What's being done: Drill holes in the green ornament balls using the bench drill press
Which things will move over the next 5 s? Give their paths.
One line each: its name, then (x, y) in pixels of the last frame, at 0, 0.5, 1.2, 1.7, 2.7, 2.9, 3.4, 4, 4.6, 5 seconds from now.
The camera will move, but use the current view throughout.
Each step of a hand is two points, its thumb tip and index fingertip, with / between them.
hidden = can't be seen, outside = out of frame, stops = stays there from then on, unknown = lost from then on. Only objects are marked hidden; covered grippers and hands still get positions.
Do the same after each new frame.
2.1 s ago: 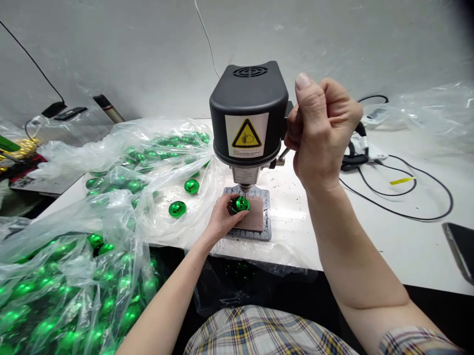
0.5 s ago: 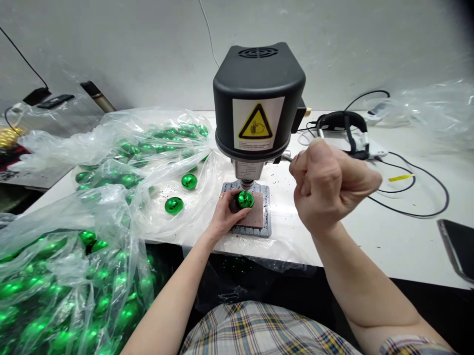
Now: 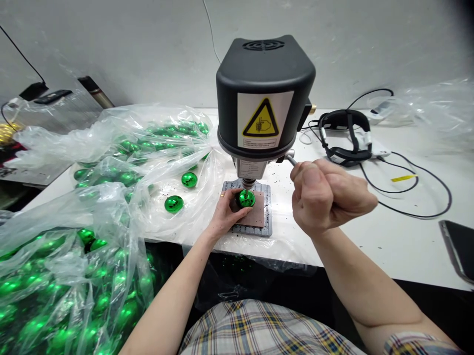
green ornament ball: (247, 199) (228, 195) (243, 198) (246, 200) (246, 201) (247, 200) (248, 275) hidden hidden hidden
green ornament ball: (174, 204) (174, 204) (174, 204) (174, 204) (174, 204) (174, 204) (174, 204) (176, 202) (222, 196) (239, 197)
drill press feed lever: (292, 162) (298, 146) (302, 144) (300, 145) (291, 167) (296, 157) (295, 149) (295, 149) (297, 148) (300, 147)
left hand: (250, 208)/(243, 191) (229, 195)/(224, 188) (248, 206)/(240, 191) (253, 208)/(243, 193) (252, 209)/(243, 194) (252, 208)/(243, 194) (252, 287)/(257, 275) (182, 202)/(175, 191) (218, 195)/(215, 187) (242, 200)/(234, 189)
right hand: (302, 170)/(325, 206) (324, 52)/(326, 119) (353, 20)/(332, 114) (335, 48)/(330, 121) (289, 197)/(310, 220) (319, 148)/(325, 193) (335, 61)/(326, 121) (333, 71)/(321, 125) (336, 61)/(331, 123) (341, 55)/(335, 120)

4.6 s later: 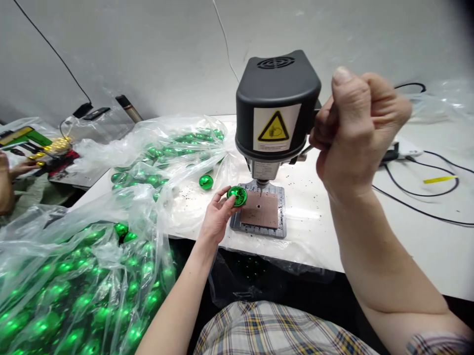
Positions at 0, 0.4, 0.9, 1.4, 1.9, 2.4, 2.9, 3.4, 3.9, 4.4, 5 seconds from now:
green ornament ball: (237, 196) (254, 197) (261, 202) (261, 202) (260, 202) (257, 204) (244, 266) hidden hidden hidden hidden
green ornament ball: (206, 182) (206, 182) (206, 182) (206, 182) (206, 182) (206, 182) (206, 182) (207, 179) (230, 188) (241, 191) (258, 198)
drill press feed lever: (307, 149) (310, 148) (308, 149) (303, 157) (303, 165) (310, 151) stops
left hand: (233, 195)/(230, 188) (256, 201)/(248, 190) (266, 210)/(258, 193) (266, 210)/(258, 193) (266, 210)/(257, 194) (262, 215)/(252, 201) (263, 287)/(263, 270) (214, 183)/(209, 176) (224, 183)/(224, 180) (241, 191)/(233, 184) (262, 205)/(253, 193)
right hand: (339, 74)/(340, 126) (343, 70)/(344, 123) (339, 80)/(342, 133) (329, 137)/(339, 183) (305, 187)/(326, 212) (337, 98)/(335, 152) (334, 85)/(340, 136) (331, 90)/(337, 138) (336, 88)/(337, 140) (342, 85)/(342, 137) (340, 86)/(343, 136)

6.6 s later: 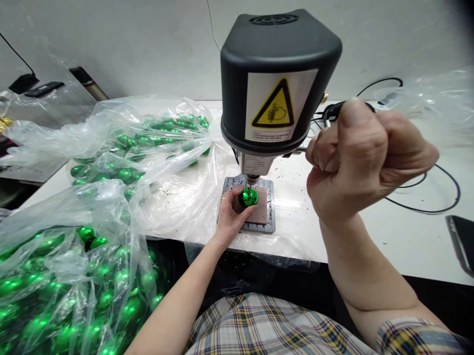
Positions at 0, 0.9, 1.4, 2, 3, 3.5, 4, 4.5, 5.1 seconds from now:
green ornament ball: (250, 197) (247, 199) (232, 253) hidden hidden hidden hidden hidden hidden
green ornament ball: hidden hidden hidden hidden (194, 164) (215, 185) (240, 193) (247, 195) (249, 196)
drill press feed lever: (302, 150) (304, 144) (306, 141) (303, 142) (310, 133) (310, 139) stops
left hand: (254, 206)/(244, 192) (254, 206)/(244, 192) (249, 255)/(241, 237) (253, 272)/(252, 262) (195, 170)/(194, 159) (210, 182)/(211, 176) (244, 200)/(236, 183) (253, 205)/(244, 186) (254, 204)/(246, 189)

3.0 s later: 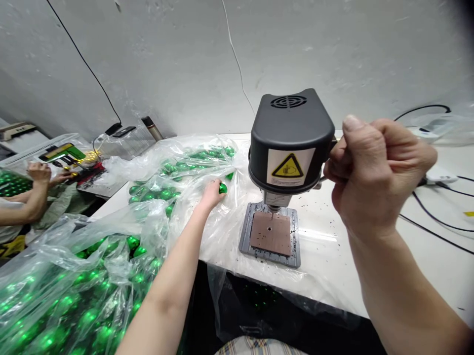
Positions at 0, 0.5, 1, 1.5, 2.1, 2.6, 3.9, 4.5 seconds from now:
green ornament ball: (222, 188) (242, 210) (264, 219) (271, 222) (273, 223) (273, 225) (272, 224) (270, 278)
drill press feed lever: (324, 178) (324, 183) (325, 182) (325, 181) (324, 185) (323, 186) (320, 195) (324, 185)
left hand: (223, 194)/(223, 184) (237, 207)/(238, 201) (268, 226)/(260, 208) (277, 232)/(268, 212) (278, 231)/(270, 215) (282, 232)/(274, 215) (279, 232)/(269, 217) (280, 287)/(276, 267)
right hand: (347, 126)/(351, 169) (350, 124)/(360, 170) (354, 119)/(362, 165) (355, 122)/(366, 165) (352, 132)/(365, 178) (354, 136)/(367, 184) (320, 221)/(347, 252) (347, 121)/(357, 164)

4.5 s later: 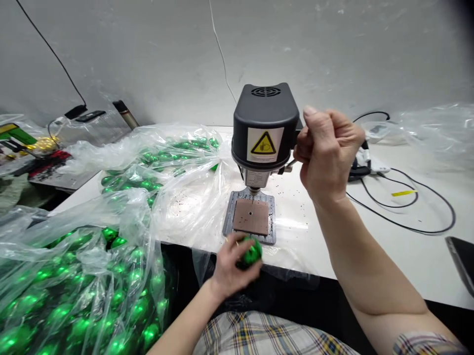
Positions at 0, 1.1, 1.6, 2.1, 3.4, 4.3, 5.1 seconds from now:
green ornament ball: hidden (208, 140) (200, 144) (189, 150) (223, 199) (255, 203) (252, 203)
right hand: (307, 109)/(315, 145) (300, 121)/(310, 156) (301, 123)/(306, 153) (302, 123)/(309, 155) (314, 118)/(317, 156) (313, 117)/(319, 153) (306, 164)/(316, 197)

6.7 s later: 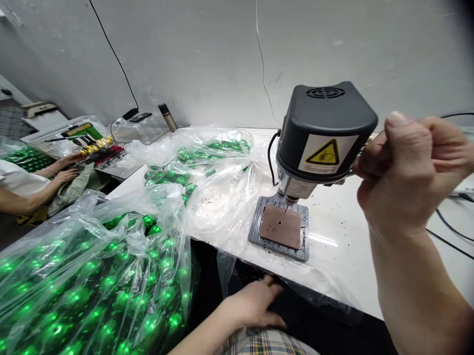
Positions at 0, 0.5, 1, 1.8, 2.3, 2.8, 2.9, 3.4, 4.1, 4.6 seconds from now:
green ornament ball: hidden hidden hidden (256, 195) (267, 215) (273, 212) (274, 212) (284, 216) stops
drill press feed lever: (350, 174) (351, 169) (352, 167) (360, 173) (364, 173) (357, 164) (356, 163) (356, 164) (358, 177) (349, 184)
left hand: (282, 327)/(289, 296) (218, 177)/(220, 166) (223, 177)/(219, 171) (254, 191)/(256, 190) (269, 216)/(265, 203) (276, 212)/(271, 204) (279, 213)/(274, 204) (289, 222)/(281, 207) stops
right hand: (390, 124)/(389, 163) (387, 126)/(387, 165) (387, 123)/(382, 164) (399, 118)/(390, 164) (399, 111)/(399, 159) (392, 72)/(391, 122) (387, 76)/(393, 122) (384, 82)/(395, 124) (404, 137)/(393, 192) (354, 200)/(378, 234)

